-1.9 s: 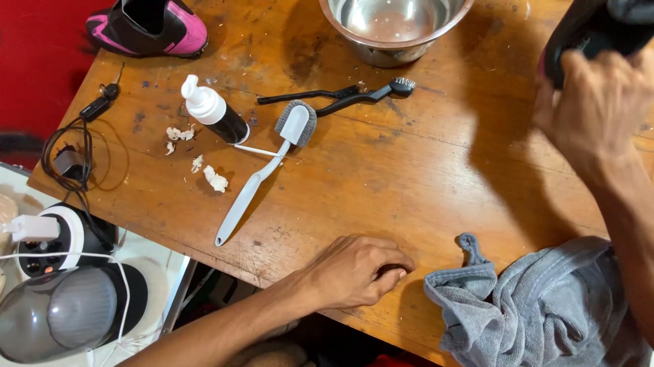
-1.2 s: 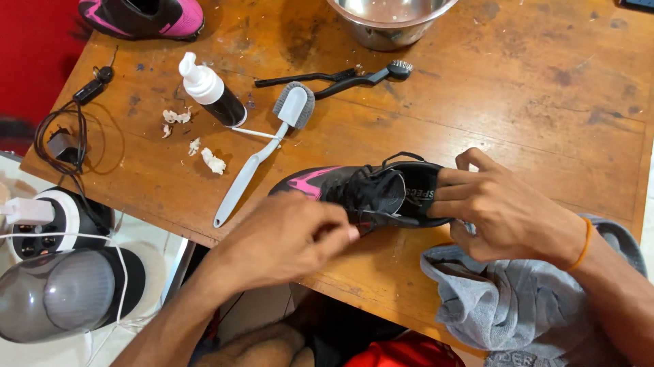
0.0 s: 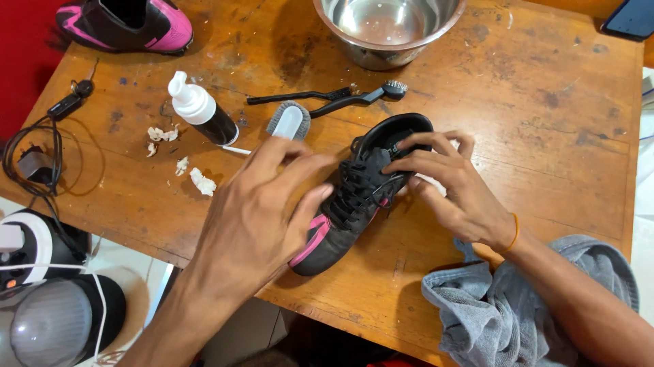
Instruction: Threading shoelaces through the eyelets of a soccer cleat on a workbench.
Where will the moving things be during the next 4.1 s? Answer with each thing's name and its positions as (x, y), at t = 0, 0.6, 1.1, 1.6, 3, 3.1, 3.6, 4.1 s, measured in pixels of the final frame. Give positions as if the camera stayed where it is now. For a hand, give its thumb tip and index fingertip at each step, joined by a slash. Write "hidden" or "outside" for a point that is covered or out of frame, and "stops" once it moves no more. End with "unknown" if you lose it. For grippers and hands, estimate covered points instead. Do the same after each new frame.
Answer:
black and pink laced soccer cleat: (358, 194) (369, 188) (378, 181) (374, 186) stops
black shoelace: (353, 192) (353, 192) (391, 174) (384, 174) (389, 185) stops
left hand: (329, 193)/(331, 161) (360, 160)/(375, 145) (372, 149)/(399, 145) (368, 156)/(382, 174) (381, 169)/(387, 164) (379, 168)/(388, 163) (377, 166)/(384, 160) (384, 170)/(387, 161)
right hand: (416, 178)/(387, 174) (397, 195)/(395, 168) (400, 196)/(402, 146) (398, 197)/(389, 165) (395, 192)/(394, 173) (397, 190)/(394, 173) stops

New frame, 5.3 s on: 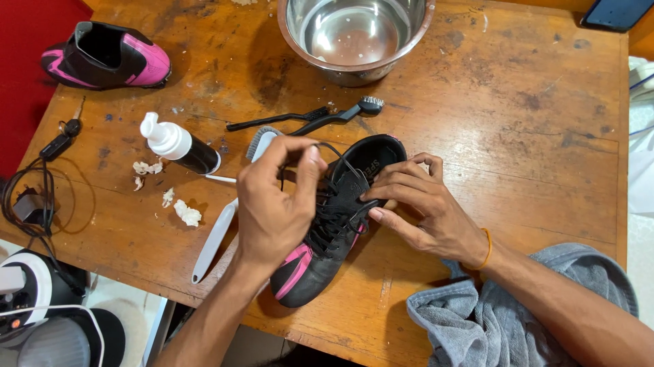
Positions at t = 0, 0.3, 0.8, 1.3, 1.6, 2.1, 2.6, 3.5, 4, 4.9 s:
black and pink laced soccer cleat: (340, 216) (350, 216) (339, 216) (338, 217) (337, 218) (337, 218) (342, 217) (342, 218) (359, 202) (362, 195)
black shoelace: (332, 209) (355, 222) (331, 229) (329, 223) (329, 223) (328, 223) (333, 244) (332, 238) (344, 238) (351, 230)
left hand: (313, 154)/(318, 153) (358, 195)/(370, 194) (325, 193)/(310, 206) (320, 170)/(322, 158) (335, 175)/(328, 183) (322, 170)/(307, 149) (346, 213)/(326, 207) (339, 204)/(328, 200) (355, 212)/(352, 218) (362, 212)/(356, 221)
right hand: (370, 214)/(364, 201) (371, 217)/(368, 196) (368, 215)/(362, 197) (373, 210)/(368, 198) (373, 210)/(369, 199) (373, 211)/(365, 199) (374, 210)/(355, 193) (362, 231)/(361, 199) (362, 225)/(367, 200) (362, 224)/(361, 182)

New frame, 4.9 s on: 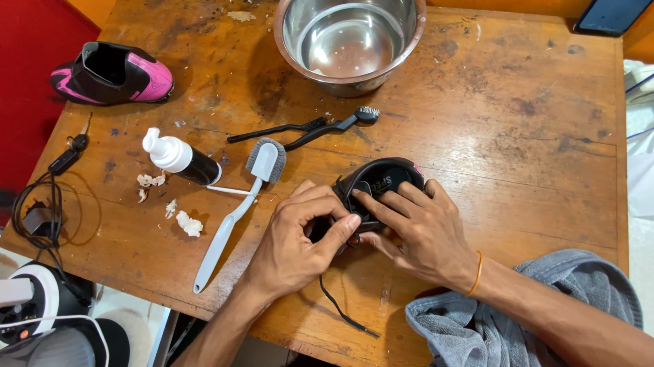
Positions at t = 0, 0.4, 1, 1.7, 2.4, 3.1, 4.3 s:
black and pink laced soccer cleat: (358, 204) (356, 205) (354, 215) (359, 215) (358, 218) (359, 226) (356, 230)
black shoelace: (345, 240) (345, 256) (342, 232) (341, 240) (358, 231) (339, 235) (338, 244)
left hand: (356, 221)/(350, 231) (365, 274)/(348, 279) (349, 211)/(335, 183) (367, 235)/(354, 248) (338, 227)/(343, 216) (316, 213)/(314, 176) (345, 203)/(348, 213)
right hand: (358, 233)/(356, 192) (365, 231)/(361, 187) (359, 238)/(360, 186) (359, 244)/(361, 190) (358, 244)/(361, 187) (354, 258)/(368, 188) (350, 261)/(364, 192)

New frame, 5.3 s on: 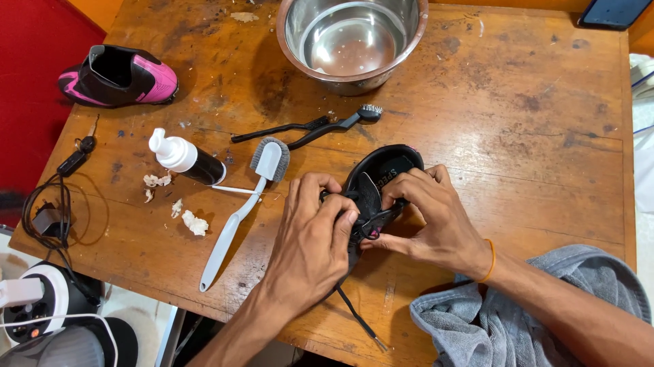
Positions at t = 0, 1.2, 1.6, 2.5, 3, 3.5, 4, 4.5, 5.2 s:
black and pink laced soccer cleat: (363, 214) (360, 203) (360, 202) (358, 204) (356, 204) (346, 207) (356, 210) (346, 209) (349, 208)
black shoelace: (358, 229) (358, 216) (354, 220) (351, 216) (347, 216) (341, 199) (353, 217) (334, 200) (341, 212)
left hand: (351, 213)/(349, 217) (369, 229)/(352, 224) (386, 247)/(339, 231) (375, 226)/(354, 233) (389, 253)/(345, 235) (380, 276)/(370, 274) (382, 241)/(350, 238) (386, 303)/(372, 292) (395, 301)/(355, 298)
right hand: (363, 250)/(388, 209) (375, 215)/(384, 205) (375, 215)/(386, 207) (374, 216)/(384, 207) (370, 219)/(383, 208) (382, 213)/(388, 207) (372, 217)/(384, 213) (406, 217)/(387, 208) (369, 229)/(370, 204)

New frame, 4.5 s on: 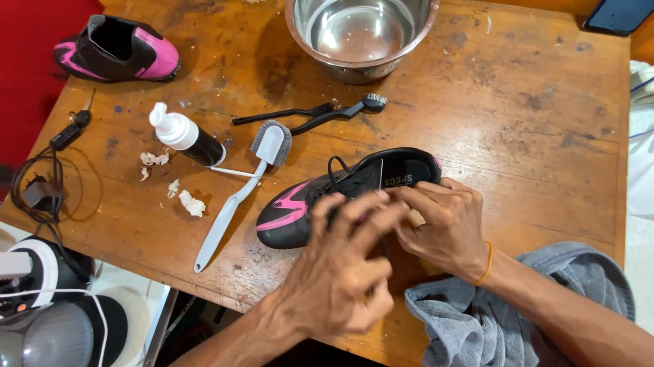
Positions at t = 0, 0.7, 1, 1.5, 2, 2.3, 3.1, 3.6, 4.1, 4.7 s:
black and pink laced soccer cleat: (347, 194) (351, 193) (347, 210) (352, 223) (351, 222) (353, 219) (352, 220) (353, 221) (359, 217) (359, 218)
black shoelace: (337, 183) (345, 193) (344, 227) (344, 230) (338, 227) (340, 224) (339, 225) (339, 226) (351, 240) (355, 236)
left hand: (384, 286)/(370, 275) (395, 282)/(355, 278) (325, 180)/(319, 171) (319, 168)/(337, 182) (300, 172)/(312, 171) (309, 186)/(303, 187) (291, 162)/(285, 135) (286, 161)/(286, 161) (341, 227)/(363, 206) (358, 239)/(352, 226)
right hand: (406, 205)/(388, 195) (369, 214)/(372, 190) (360, 228)/(376, 204) (361, 238)/(364, 180) (361, 239)/(366, 187) (359, 244)/(368, 194) (358, 244)/(368, 196) (360, 243)/(368, 197) (364, 240)/(368, 190) (364, 237)/(367, 188)

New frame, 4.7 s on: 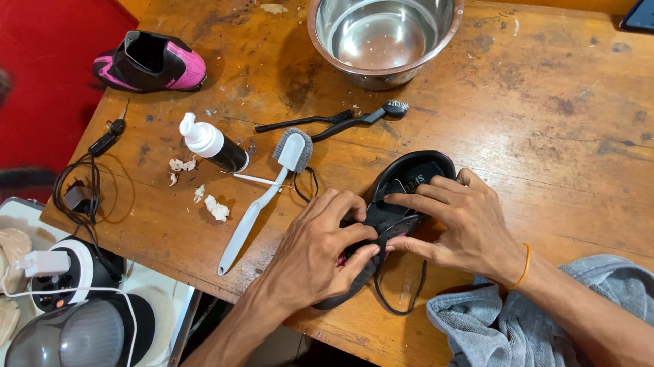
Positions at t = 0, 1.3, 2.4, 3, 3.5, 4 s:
left hand: (379, 248)/(373, 234) (392, 252)/(373, 230) (349, 220)/(368, 174) (334, 208)/(341, 179) (348, 218)/(356, 220) (375, 241)/(385, 209)

